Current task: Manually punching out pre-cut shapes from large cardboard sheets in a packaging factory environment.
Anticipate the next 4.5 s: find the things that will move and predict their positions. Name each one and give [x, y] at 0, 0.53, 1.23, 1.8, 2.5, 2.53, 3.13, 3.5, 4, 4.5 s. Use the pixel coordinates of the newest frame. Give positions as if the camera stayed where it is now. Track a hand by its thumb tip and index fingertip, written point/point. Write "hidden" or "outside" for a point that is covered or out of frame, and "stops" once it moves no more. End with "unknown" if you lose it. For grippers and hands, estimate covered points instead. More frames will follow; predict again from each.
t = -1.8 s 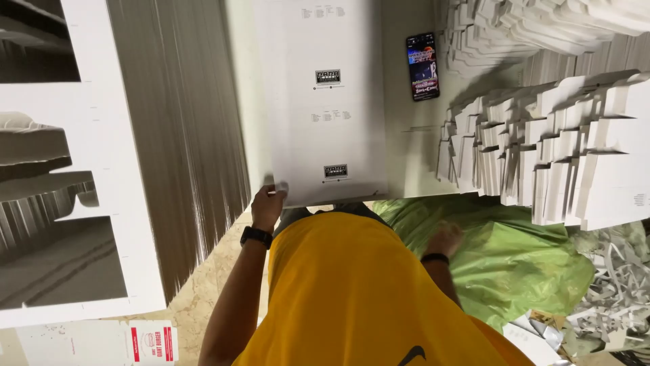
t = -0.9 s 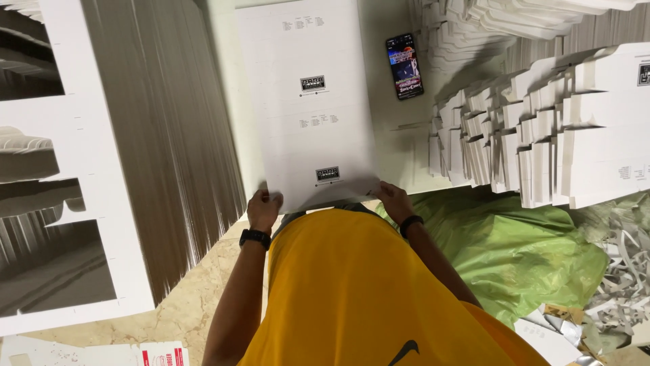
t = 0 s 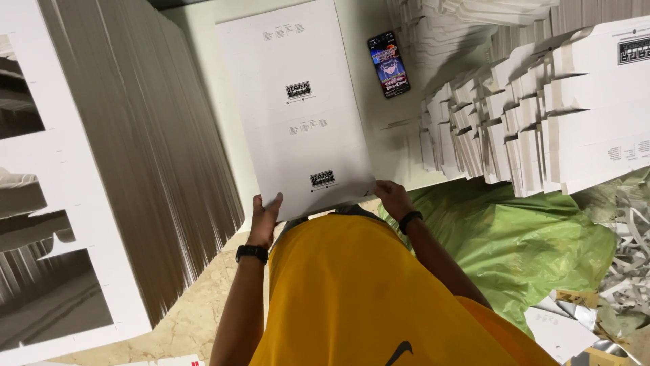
stack of white printed die-cut cardboard sheets: [300, 112] [298, 106] [314, 123] [299, 97] [301, 103] [300, 99] [308, 126] [309, 127] [303, 119] [306, 116]
left hand: [279, 192]/[272, 196] [267, 179]/[263, 183] [268, 142]/[256, 127] [258, 114]/[258, 120] [255, 113]/[250, 111] [254, 113]/[245, 108] [224, 161]/[247, 167] [243, 150]/[246, 136] [279, 203]/[259, 186] [286, 224]/[266, 196]
right hand: [370, 188]/[376, 182] [376, 166]/[374, 127] [364, 107]/[368, 111] [347, 67]/[349, 82] [360, 84]/[358, 97] [363, 85]/[358, 95] [406, 102]/[367, 111] [370, 115]/[367, 110] [362, 179]/[375, 156] [370, 199]/[364, 171]

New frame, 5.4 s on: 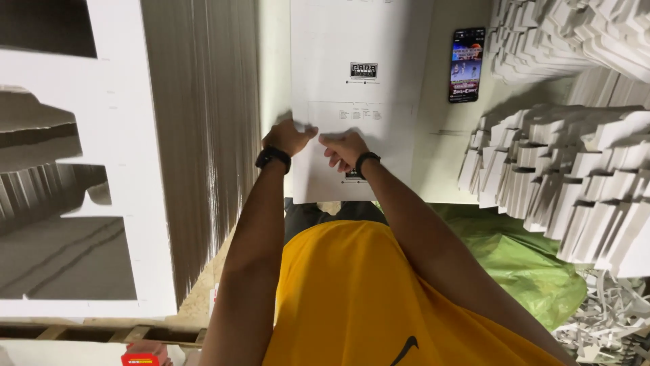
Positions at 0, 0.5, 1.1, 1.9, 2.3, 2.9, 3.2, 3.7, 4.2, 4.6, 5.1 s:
stack of white printed die-cut cardboard sheets: [357, 98] [355, 92] [353, 94] [345, 111] [346, 111] [348, 114] [344, 112] [352, 115] stops
left hand: [318, 125]/[298, 125] [313, 127]/[298, 137] [307, 147]/[288, 152] [305, 192]/[293, 203] [327, 186]/[319, 199] [337, 196]/[330, 205] [330, 196]/[319, 206] [311, 206]/[300, 198] [313, 188]/[303, 187] [324, 187]/[318, 186] [318, 173]/[312, 165]
right hand: [319, 136]/[324, 152] [310, 136]/[319, 147] [314, 135]/[321, 145] [355, 163]/[355, 151] [341, 197]/[339, 139] [342, 187]/[339, 133] [341, 191]/[335, 136] [360, 191]/[347, 146] [322, 188]/[337, 197] [320, 186]/[334, 196] [329, 178]/[334, 190]

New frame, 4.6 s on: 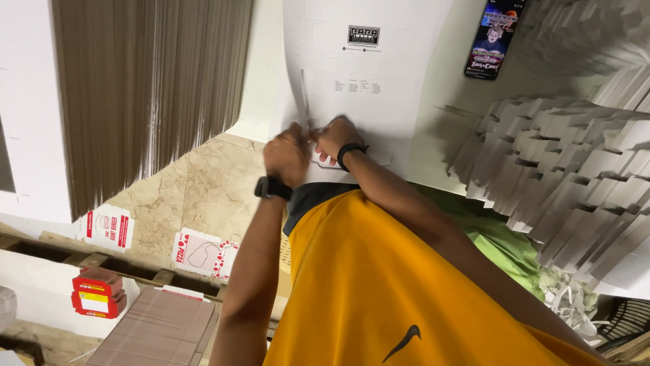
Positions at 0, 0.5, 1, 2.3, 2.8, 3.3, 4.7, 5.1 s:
left hand: [309, 140]/[302, 138] [305, 122]/[300, 112] [296, 125]/[284, 120] [296, 135]/[279, 121] [304, 149]/[290, 145] [296, 153]/[280, 141] [307, 131]/[291, 124] [304, 129]/[286, 122]
right hand: [302, 135]/[315, 151] [315, 129]/[318, 145] [315, 132]/[317, 146] [309, 139]/[316, 151] [317, 154]/[327, 160] [316, 140]/[323, 154] [307, 107]/[317, 117] [315, 125]/[316, 145]

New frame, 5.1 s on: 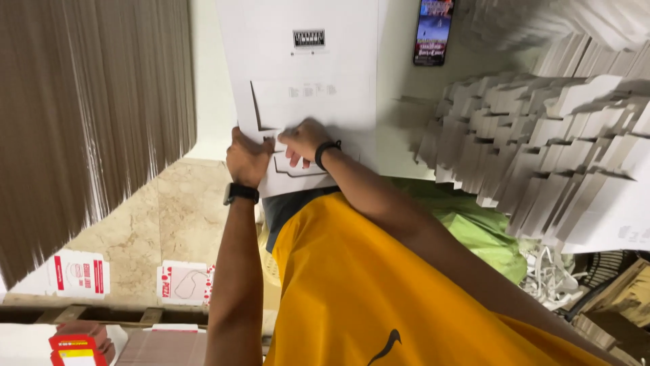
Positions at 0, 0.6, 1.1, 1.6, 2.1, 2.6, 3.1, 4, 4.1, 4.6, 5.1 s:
left hand: [269, 136]/[248, 132] [268, 122]/[260, 126] [269, 130]/[262, 135] [268, 133]/[263, 135] [265, 121]/[254, 126] [271, 132]/[256, 131] [268, 140]/[240, 129] [269, 114]/[244, 116] [273, 112]/[243, 119] [268, 115]/[242, 119] [259, 139]/[250, 136]
right hand: [278, 132]/[283, 151] [280, 137]/[286, 145] [283, 139]/[287, 140] [273, 110]/[285, 127] [277, 136]/[290, 152] [287, 143]/[297, 143] [284, 146]/[288, 154] [264, 121]/[280, 144] [264, 119]/[279, 142] [270, 118]/[281, 136] [264, 146]/[293, 162]

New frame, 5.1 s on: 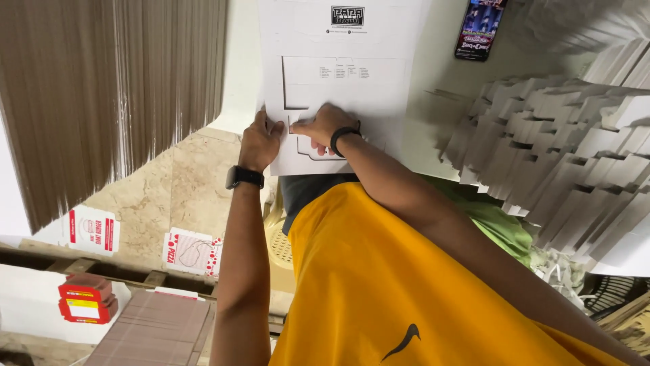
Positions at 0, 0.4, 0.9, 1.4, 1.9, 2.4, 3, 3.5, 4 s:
left hand: [282, 121]/[273, 117] [284, 125]/[273, 120] [290, 128]/[274, 121] [299, 127]/[274, 127] [299, 117]/[276, 118] [302, 127]/[279, 123] [291, 120]/[273, 113] [300, 126]/[284, 120] [304, 115]/[276, 107]
right hand: [287, 129]/[315, 148] [289, 128]/[310, 145] [303, 131]/[311, 143] [307, 146]/[323, 153] [310, 145]/[320, 150] [319, 140]/[321, 150] [307, 106]/[315, 128] [301, 94]/[310, 111] [293, 122]/[317, 137]

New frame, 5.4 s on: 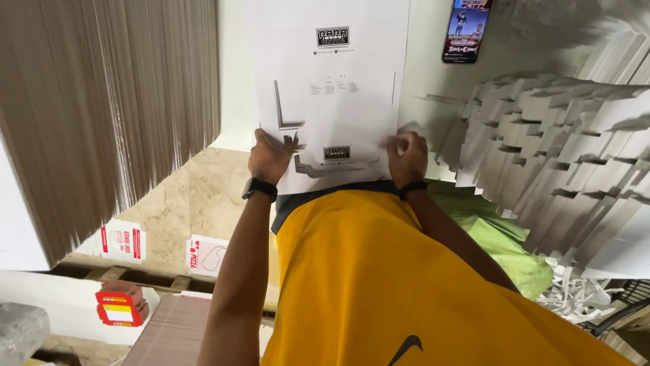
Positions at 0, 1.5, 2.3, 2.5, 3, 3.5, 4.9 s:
stack of white printed die-cut cardboard sheets: [331, 71] [326, 82] [326, 83] [325, 85] [324, 79] stops
left hand: [291, 139]/[269, 140] [381, 115]/[328, 74] [383, 117]/[329, 74] [384, 117]/[329, 74] [381, 151]/[346, 93] [384, 151]/[345, 93] [378, 149]/[347, 92]
right hand: [384, 140]/[395, 139] [375, 139]/[387, 147] [380, 119]/[392, 118] [384, 122]/[394, 117] [387, 138]/[394, 135] [386, 142]/[393, 143] [381, 138]/[393, 158]

